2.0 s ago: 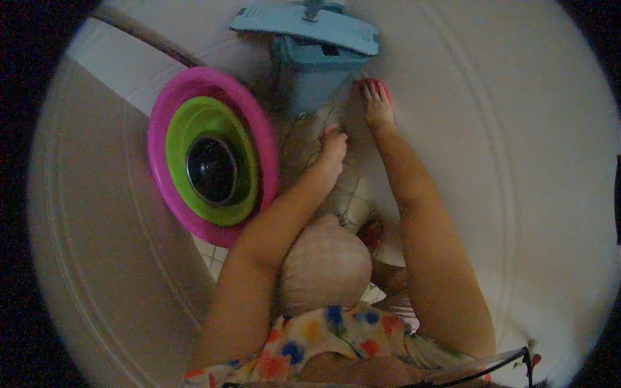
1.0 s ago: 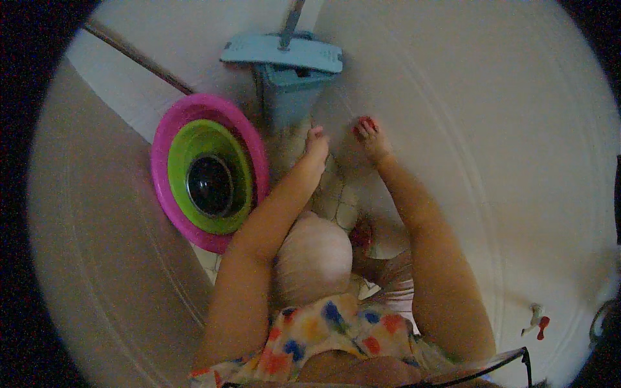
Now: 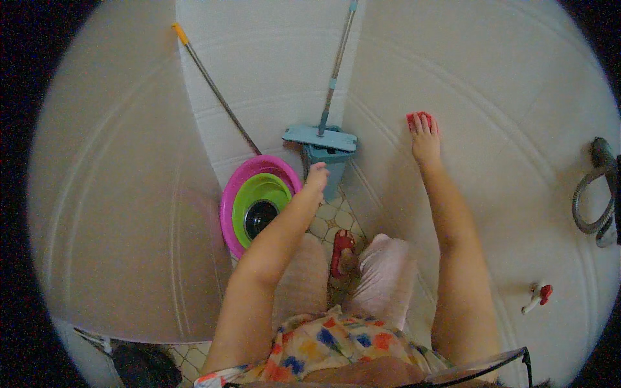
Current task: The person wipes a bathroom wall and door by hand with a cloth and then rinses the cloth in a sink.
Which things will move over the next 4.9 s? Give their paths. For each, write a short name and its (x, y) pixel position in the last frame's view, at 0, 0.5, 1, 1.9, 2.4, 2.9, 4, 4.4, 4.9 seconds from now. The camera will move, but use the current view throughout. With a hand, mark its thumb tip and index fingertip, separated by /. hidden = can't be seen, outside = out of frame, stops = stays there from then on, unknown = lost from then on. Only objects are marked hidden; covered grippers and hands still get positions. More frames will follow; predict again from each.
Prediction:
red cleaning cloth: (421, 122) (410, 115) (405, 75) (360, 113) (372, 106) (375, 100) (273, 97) (233, 48) (259, 116)
left hand: (327, 172)/(324, 164) (306, 171)/(303, 162) (315, 169)/(314, 163) (333, 182)/(332, 176) (333, 175)/(332, 170) (316, 162)/(316, 158) (264, 180)/(260, 176) (254, 185)/(250, 182) (247, 184)/(243, 180)
right hand: (415, 134)/(411, 119) (403, 128)/(402, 114) (401, 82)/(398, 70) (356, 123)/(354, 115) (371, 115)/(366, 108) (373, 110)/(369, 99) (272, 106)/(268, 97) (231, 61)/(226, 53) (261, 125)/(253, 123)

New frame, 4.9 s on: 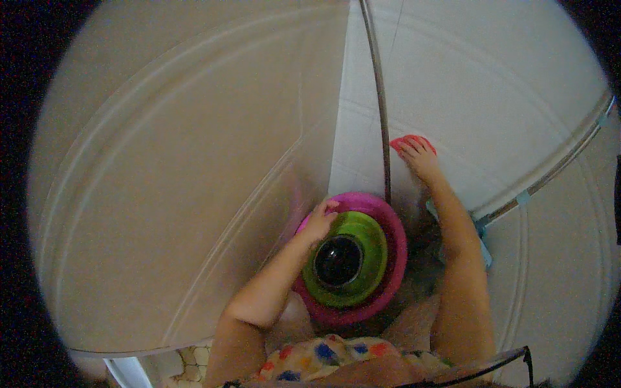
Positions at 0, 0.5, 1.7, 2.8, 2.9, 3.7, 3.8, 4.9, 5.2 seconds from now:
red cleaning cloth: (413, 145) (352, 86) (366, 154) (337, 119) (340, 132) (325, 135) (319, 126) (320, 177) (328, 173)
left hand: (335, 216)/(336, 207) (349, 214)/(351, 206) (345, 231)/(347, 226) (324, 230)/(325, 222) (310, 224)/(309, 215) (299, 227)/(294, 216) (300, 226)/(295, 216) (291, 243)/(286, 230) (296, 239)/(292, 226)
right hand: (408, 158)/(400, 148) (355, 98)/(349, 83) (364, 167)/(362, 154) (331, 125)/(341, 111) (335, 134)/(345, 123) (309, 144)/(323, 131) (302, 138)/(316, 122) (317, 176)/(326, 149) (329, 169)/(336, 143)

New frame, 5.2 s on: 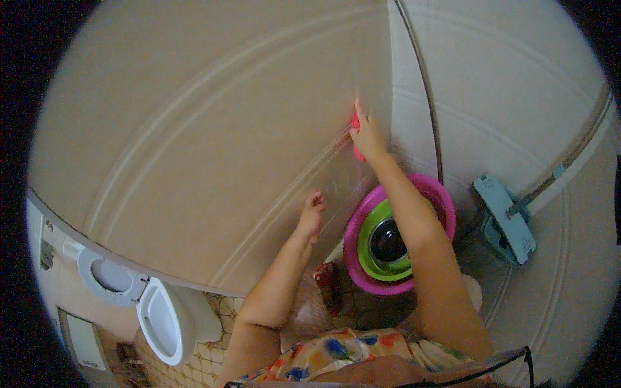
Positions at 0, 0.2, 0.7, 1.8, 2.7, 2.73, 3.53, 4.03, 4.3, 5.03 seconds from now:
red cleaning cloth: (356, 132) (359, 117) (367, 135) (253, 151) (349, 166) (350, 171) (384, 207) (458, 219) (459, 213) (459, 206)
stack of pink, green and steel basins: (394, 236) (394, 236) (394, 236) (394, 236) (394, 236) (394, 236) (394, 236) (405, 243) (406, 241) (416, 229)
left hand: (324, 206)/(321, 194) (323, 207)/(320, 196) (336, 206)/(333, 194) (296, 234)/(299, 222) (315, 234)/(313, 220) (317, 233)/(315, 218) (346, 247)/(342, 234) (362, 278)/(358, 268) (369, 281)/(364, 272) (378, 267)/(374, 257)
right hand: (356, 129)/(360, 99) (358, 117)/(365, 92) (361, 138)/(372, 124) (253, 168)/(239, 143) (345, 162)/(363, 153) (349, 166)/(365, 158) (379, 193)/(381, 193) (450, 229)/(464, 208) (453, 222)/(464, 204) (458, 214)/(461, 198)

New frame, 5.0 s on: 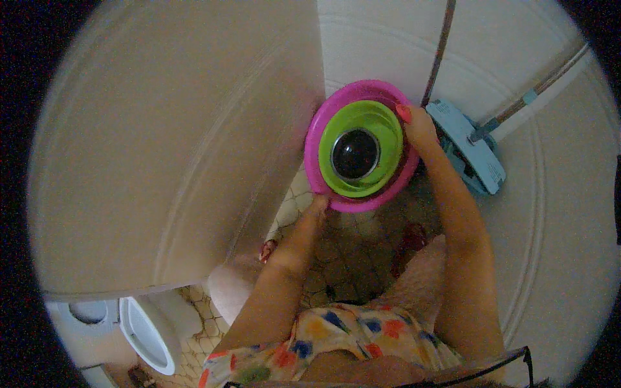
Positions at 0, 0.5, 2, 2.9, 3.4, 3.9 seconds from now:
red cleaning cloth: (405, 114) (323, 115) (294, 199) (292, 109) (281, 123) (286, 126)
stack of pink, green and steel basins: (362, 146) (401, 152) stops
left hand: (331, 199)/(324, 190) (284, 168)/(273, 149) (290, 211)/(292, 192) (285, 217)/(289, 201) (295, 216)/(293, 201) (292, 216)/(293, 197)
right hand: (405, 122)/(406, 107) (316, 104)/(325, 92) (299, 179)/(291, 180) (287, 124)/(297, 96) (276, 144)/(287, 111) (281, 143)/(291, 109)

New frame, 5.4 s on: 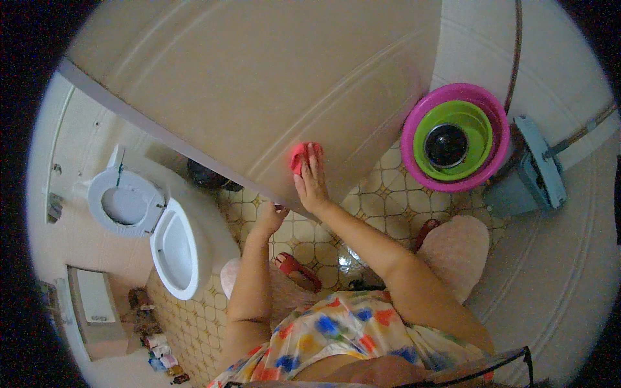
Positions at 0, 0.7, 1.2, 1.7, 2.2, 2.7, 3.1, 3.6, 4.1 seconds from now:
red cleaning cloth: (305, 157) (357, 131) (326, 198) (388, 134) (355, 189) (328, 209) (360, 169) (306, 206) (293, 186)
left hand: (287, 211)/(283, 202) (285, 212)/(282, 203) (288, 228)/(282, 214) (291, 233)/(288, 219) (292, 236)/(289, 226) (297, 232)/(293, 219) (297, 234)/(295, 220) (292, 222)/(293, 217) (272, 202)/(287, 203)
right hand: (298, 174)/(304, 151) (357, 129)/(364, 123) (330, 184)/(325, 180) (395, 126)/(388, 123) (359, 180)/(350, 176) (344, 187)/(328, 182) (365, 159)/(358, 157) (306, 197)/(309, 192) (283, 207)/(292, 182)

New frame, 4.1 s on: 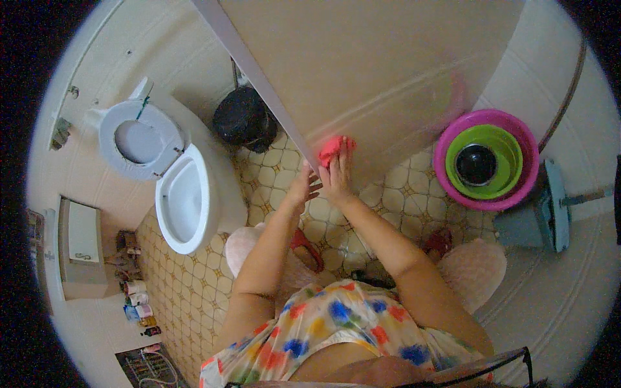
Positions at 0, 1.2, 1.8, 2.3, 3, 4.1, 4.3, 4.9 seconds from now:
red cleaning cloth: (336, 149) (335, 136) outside outside (331, 138) (380, 87) (323, 127) (254, 63)
left hand: (306, 162)/(318, 168) (312, 160)/(327, 161) (311, 160)/(325, 164) (314, 159)/(324, 162) (312, 160)/(323, 162) (311, 160)/(322, 164) (313, 159)/(325, 161) (309, 147)/(310, 143)
right hand: (318, 169)/(335, 145) (323, 150)/(316, 133) outside outside (323, 159)/(314, 145) (368, 103)/(385, 85) (321, 144)/(324, 121) (260, 89)/(234, 75)

